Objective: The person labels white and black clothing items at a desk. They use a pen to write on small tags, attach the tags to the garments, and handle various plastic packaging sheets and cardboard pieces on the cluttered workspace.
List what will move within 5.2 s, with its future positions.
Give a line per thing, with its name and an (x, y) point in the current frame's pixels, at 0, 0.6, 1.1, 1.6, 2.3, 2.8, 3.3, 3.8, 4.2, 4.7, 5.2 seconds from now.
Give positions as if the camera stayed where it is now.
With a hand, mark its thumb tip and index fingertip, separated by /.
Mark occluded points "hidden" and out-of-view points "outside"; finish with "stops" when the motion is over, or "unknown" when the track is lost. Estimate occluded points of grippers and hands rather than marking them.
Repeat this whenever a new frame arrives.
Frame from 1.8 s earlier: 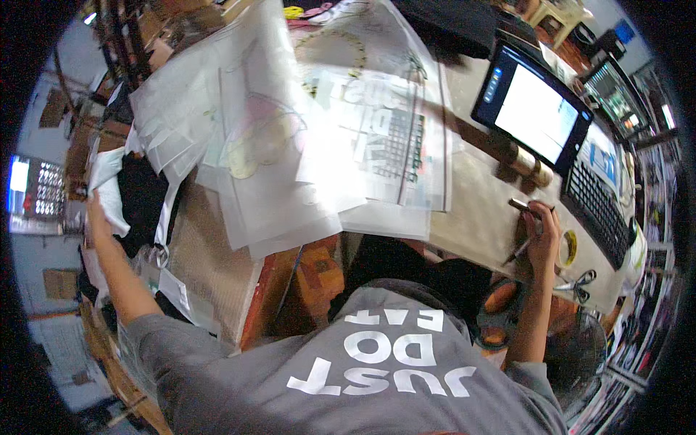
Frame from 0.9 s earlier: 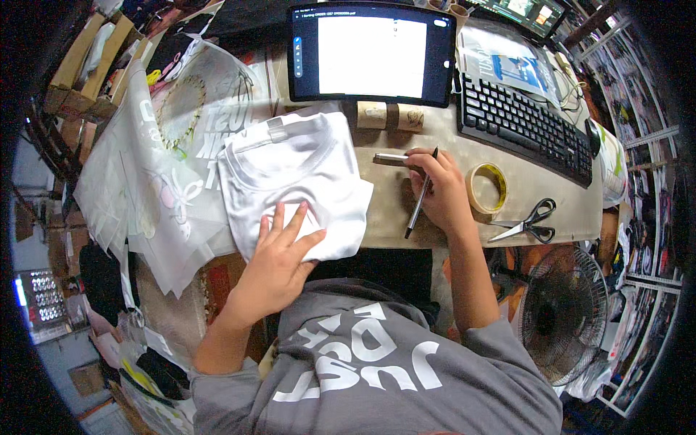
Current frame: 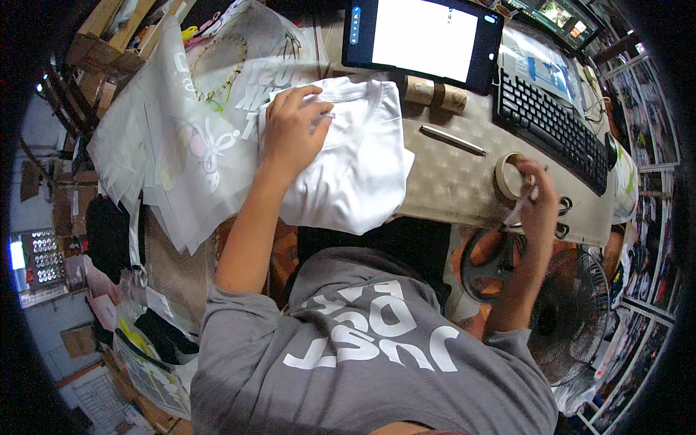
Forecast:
clear ballpoint pen with black cap: (520, 203) (514, 243) (482, 259) (556, 232) (530, 264) (482, 318) (474, 296) (556, 248) (491, 218) (350, 167) (384, 168)
roll of masking tape: (513, 176) (493, 180) (486, 200) (477, 204) (482, 183) (505, 162) (519, 173) (505, 174) stops
black-handled scissors: (561, 217) (561, 217) (561, 217) (542, 219) (529, 220) (475, 254) (479, 234) (548, 202) (545, 188) stops
left hand: (324, 120)/(328, 106) (431, 183)/(433, 153) (471, 217)/(468, 212) (451, 201)/(445, 202) (456, 185)/(451, 185) (469, 157)/(469, 164) (487, 171)/(485, 177) (370, 104)/(361, 92) (335, 116)/(328, 104) (340, 96)/(337, 91) (340, 93)/(336, 82)
right hand: (520, 188)/(522, 166) (493, 208)/(500, 193) (469, 228)/(479, 211) (563, 228)/(562, 210) (525, 245)/(521, 233) (460, 290)/(455, 282) (458, 265)/(464, 272) (558, 231)/(563, 225) (380, 157)/(377, 140) (341, 147)/(339, 138) (373, 151)/(376, 138)

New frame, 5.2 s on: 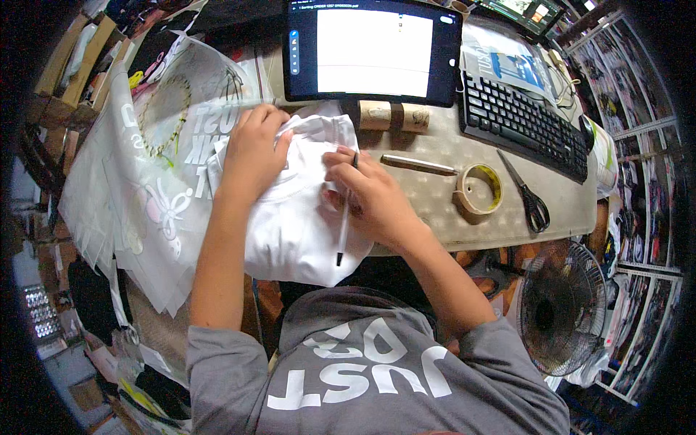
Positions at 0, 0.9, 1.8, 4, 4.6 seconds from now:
folded white T-shirt: (299, 196) (339, 207) (329, 212) hidden (339, 223)
clear ballpoint pen with black cap: (347, 210) (372, 171) (386, 157) (387, 151) (387, 148)
left hand: (289, 132)/(283, 120) (335, 166)/(326, 169) (319, 161)/(308, 160) unknown
right hand: (333, 193)/(334, 178) (368, 153)/(374, 147) (337, 151)/(356, 160) (342, 145)/(359, 154) (343, 148)/(354, 152)

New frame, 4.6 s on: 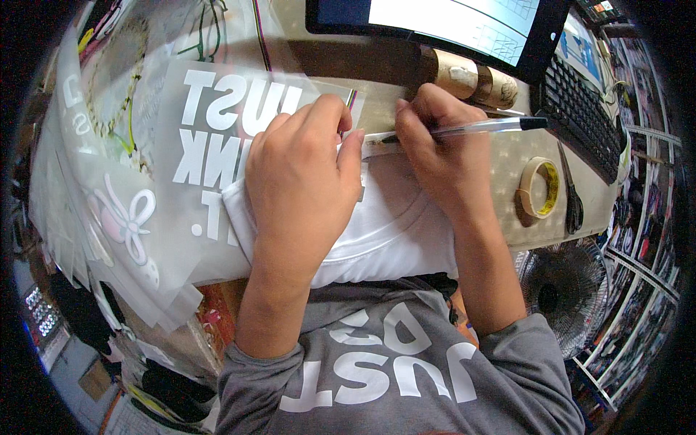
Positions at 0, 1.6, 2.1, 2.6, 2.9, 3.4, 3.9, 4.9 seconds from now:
folded white T-shirt: (375, 217) hidden hidden outside outside outside stops
clear ballpoint pen with black cap: (465, 129) (479, 179) hidden hidden hidden (524, 178) (516, 192) (521, 195)
transfer sheets with pink and yellow cartoon print: (109, 223) (109, 223) (109, 223) (109, 223) (109, 223) (109, 223) (96, 214) (68, 114)
right hand: (397, 116)/(412, 124) (477, 159)/(473, 149) (466, 140)/(461, 113) (503, 155)/(494, 124) (485, 144)/(483, 109) (512, 145)/(498, 125) (504, 163)/(488, 148) (510, 165)/(494, 148)

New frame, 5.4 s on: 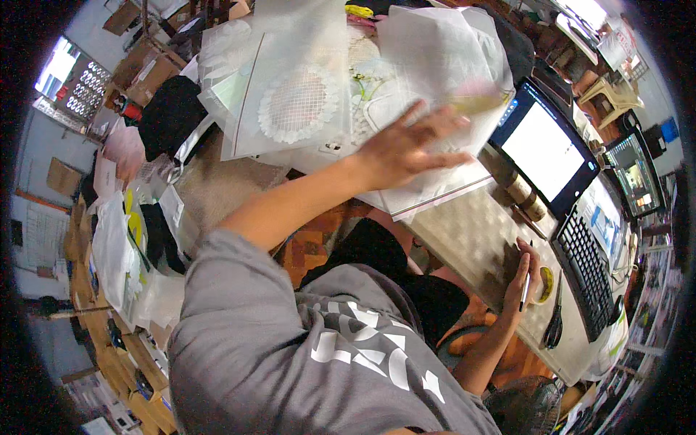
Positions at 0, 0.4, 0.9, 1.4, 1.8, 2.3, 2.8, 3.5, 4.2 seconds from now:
clear ballpoint pen with black cap: (525, 281) (524, 279) (524, 278) (526, 279) (526, 276) (528, 276) (527, 275) (530, 266) (527, 276)
transfer sheet with orange figure print: hidden hidden (290, 58) (232, 71) (302, 70) (344, 65) stops
transfer sheet with tennis court print: hidden hidden (308, 108) (347, 104) stops
transfer sheet with flower wreath print: hidden hidden hidden hidden hidden (267, 76) (231, 65) (105, 245) (120, 251)
transfer sheet with flower wreath print: hidden hidden hidden hidden hidden (278, 80) (239, 73) (111, 208) (177, 143)
left hand: (431, 165)/(469, 155) (299, 161)/(315, 129) (237, 54)/(233, 47) (164, 113)/(160, 105) (279, 123)/(265, 115) (266, 129)/(242, 125) (160, 80)/(167, 71) (104, 318)/(98, 307) (199, 179)/(182, 164)

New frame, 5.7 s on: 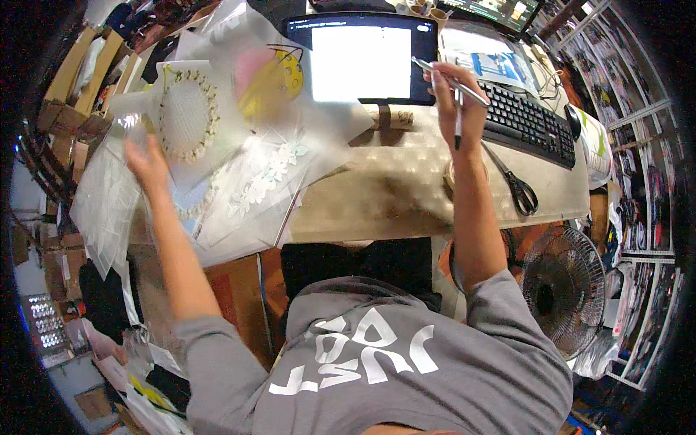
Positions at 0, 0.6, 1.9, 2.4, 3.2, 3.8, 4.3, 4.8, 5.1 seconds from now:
clear ballpoint pen with black cap: (458, 113) (440, 112) (438, 113) (456, 112) (462, 111) (420, 183) (434, 177) (435, 175) (429, 176)
silver stylus: (451, 82) (431, 84) (427, 82) (442, 82) (453, 83) (392, 164) hidden hidden hidden
black shorts with white drawstring: (103, 299) (103, 299) (103, 299) (103, 299) (103, 299) (103, 299) (101, 296) (98, 302) (66, 309)
transfer sheet with flower wreath print: (187, 114) (147, 184) stops
left hand: (152, 137)/(133, 137) (272, 182)/(270, 146) (276, 67)/(292, 67) (275, 67)/(288, 67) (267, 65)/(270, 63) (102, 301)/(87, 302) (122, 294)/(103, 286) (81, 317)/(82, 308) (64, 313)/(64, 303)
right hand: (437, 72)/(436, 68) (422, 73)/(419, 71) (418, 71)/(417, 71) (441, 73)/(435, 72) (449, 67)/(446, 70) (406, 167)/(399, 160) (425, 161)/(415, 149) (427, 161)/(418, 149) (416, 163)/(410, 153)

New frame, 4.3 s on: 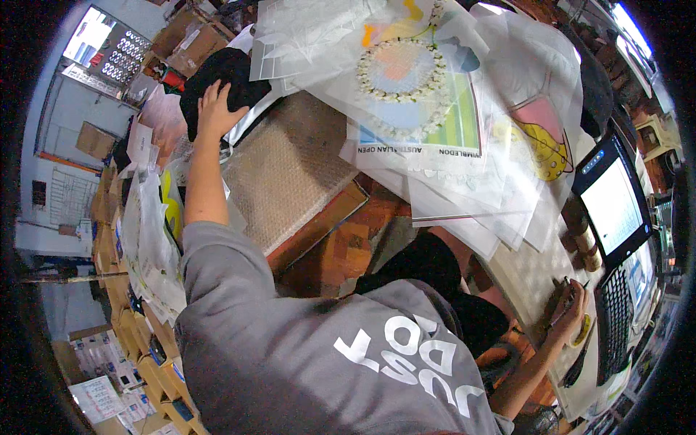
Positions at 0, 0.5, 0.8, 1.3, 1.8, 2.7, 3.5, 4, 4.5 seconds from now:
clear ballpoint pen with black cap: (563, 308) (564, 307) (563, 304) (561, 300) (562, 304) (547, 366) (561, 376) (568, 380) (540, 401)
silver stylus: hidden hidden hidden (574, 286) (573, 287) (587, 278) stops
roll of masking tape: (582, 330) (582, 330) (582, 330) (582, 330) (582, 330) (565, 327) (548, 348) (557, 310) (564, 309)
black-handled scissors: (577, 361) (577, 361) (577, 361) (577, 361) (577, 361) (577, 361) (577, 361) (575, 354) (549, 366)
black shorts with white drawstring: (221, 87) (209, 87) (176, 57) (531, 219) (509, 212) (491, 199) stops
left hand: (243, 106)/(231, 81) (176, 81)/(185, 76) (165, 60)/(174, 53) (438, 234)/(450, 230) (463, 196)/(471, 156) (536, 310)/(547, 283) (539, 335)/(540, 330) (540, 312)/(542, 304) (544, 303)/(541, 303)
right hand: (569, 293)/(574, 281) (569, 293)/(574, 281) (567, 289)/(571, 280) (563, 295)/(570, 281) (564, 295)/(569, 282) (547, 346)/(555, 337) (566, 361)/(570, 354) (565, 376)/(576, 371) (539, 382)/(543, 386)

